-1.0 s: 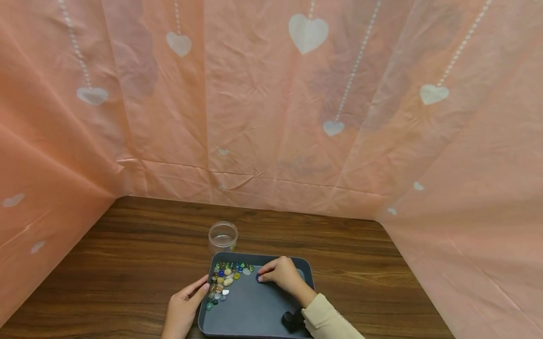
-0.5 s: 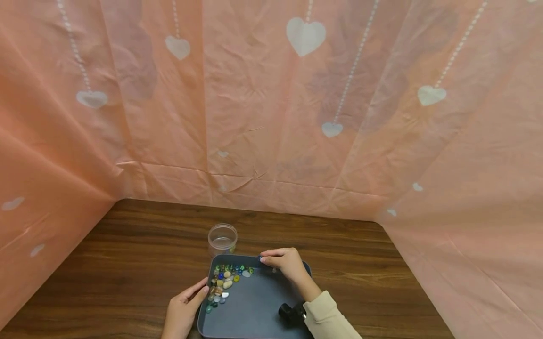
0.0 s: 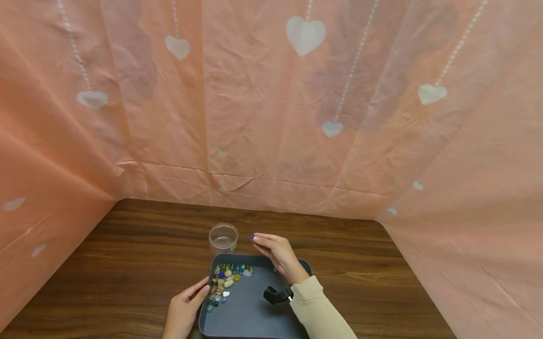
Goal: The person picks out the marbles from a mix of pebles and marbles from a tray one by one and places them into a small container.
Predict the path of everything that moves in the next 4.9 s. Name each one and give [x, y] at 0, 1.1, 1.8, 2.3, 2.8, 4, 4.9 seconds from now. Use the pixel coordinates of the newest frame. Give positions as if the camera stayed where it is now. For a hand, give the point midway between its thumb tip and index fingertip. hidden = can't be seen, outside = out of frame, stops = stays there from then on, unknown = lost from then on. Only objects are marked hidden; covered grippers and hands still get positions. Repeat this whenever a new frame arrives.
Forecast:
blue glass marble: [253, 237] [227, 233] [216, 240] [216, 240] hidden hidden hidden
yellow-green glass marble: [251, 270] [251, 270] [251, 270] [251, 270] [251, 270] [250, 267] [247, 238]
right hand: [260, 237] [232, 233] [245, 240] [258, 252] [257, 263] [255, 265] [254, 236]

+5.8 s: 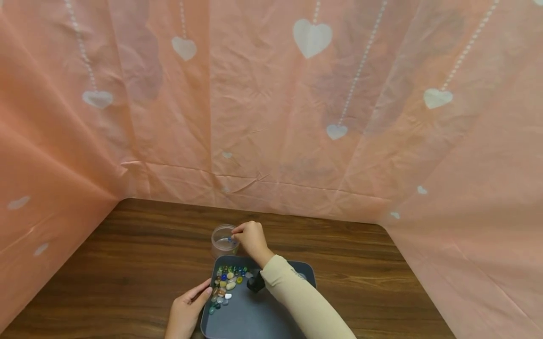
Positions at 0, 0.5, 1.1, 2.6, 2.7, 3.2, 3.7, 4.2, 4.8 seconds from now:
dark amber glass marble: [249, 270] [249, 270] [249, 270] [249, 270] [249, 269] [248, 268] [245, 259] [241, 239] [231, 234]
right hand: [237, 235] [237, 233] [254, 245] [252, 271] [252, 271] [252, 268] [252, 256] [249, 236] [234, 233]

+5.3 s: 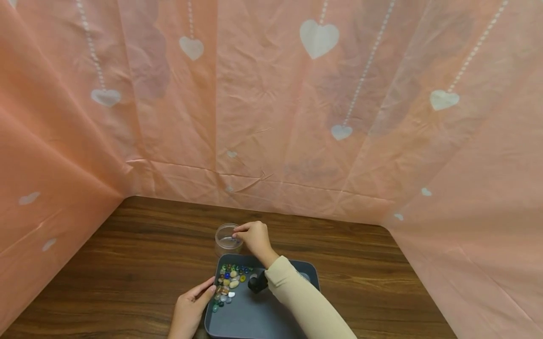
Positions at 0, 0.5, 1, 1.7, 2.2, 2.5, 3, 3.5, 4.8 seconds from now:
light blue glass marble: [246, 272] [246, 272] [246, 272] [246, 272] [246, 272] [243, 271] [244, 270] [245, 260] [232, 234]
right hand: [238, 233] [250, 241] [255, 255] [251, 267] [248, 271] [247, 272] [247, 270] [252, 258] [237, 233]

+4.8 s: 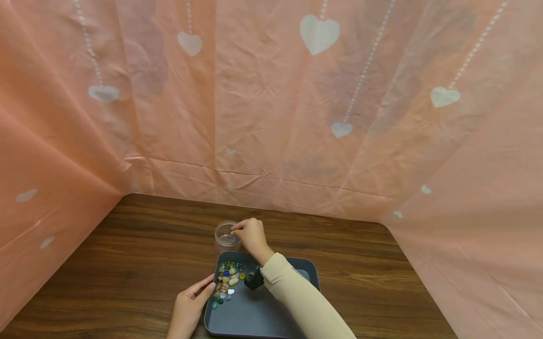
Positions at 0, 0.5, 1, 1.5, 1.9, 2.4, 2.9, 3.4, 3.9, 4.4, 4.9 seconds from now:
green glass marble: [254, 267] [254, 267] [254, 267] [254, 267] [254, 267] [254, 267] [253, 266] [250, 262] [250, 244] [249, 231] [236, 231]
right hand: [237, 231] [238, 232] [253, 235] [263, 253] [262, 263] [259, 266] [258, 267] [253, 261] [258, 243] [257, 229] [240, 230]

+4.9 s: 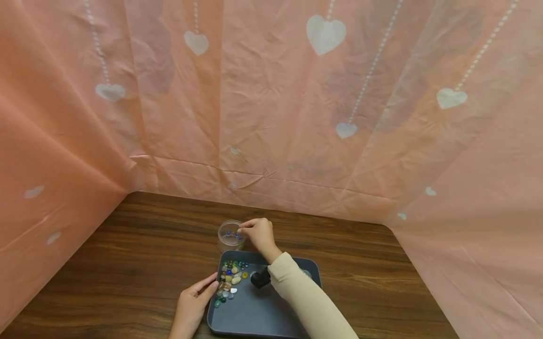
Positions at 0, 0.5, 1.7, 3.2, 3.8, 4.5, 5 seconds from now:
orange-streaked glass marble: [243, 267] [243, 267] [243, 267] [242, 263] [246, 247] [239, 232] [237, 233]
right hand: [243, 229] [240, 231] [247, 262] [248, 259] [253, 243] [243, 229] [241, 231]

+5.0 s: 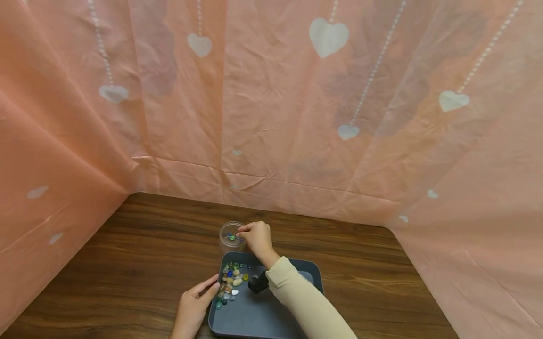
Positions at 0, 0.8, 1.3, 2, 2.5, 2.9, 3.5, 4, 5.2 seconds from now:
teal glass marble: [249, 266] [249, 266] [249, 266] [249, 266] [248, 265] [245, 265] [246, 263] [246, 257] [237, 230]
right hand: [242, 232] [248, 233] [259, 247] [253, 260] [251, 266] [248, 266] [249, 264] [253, 253] [241, 230]

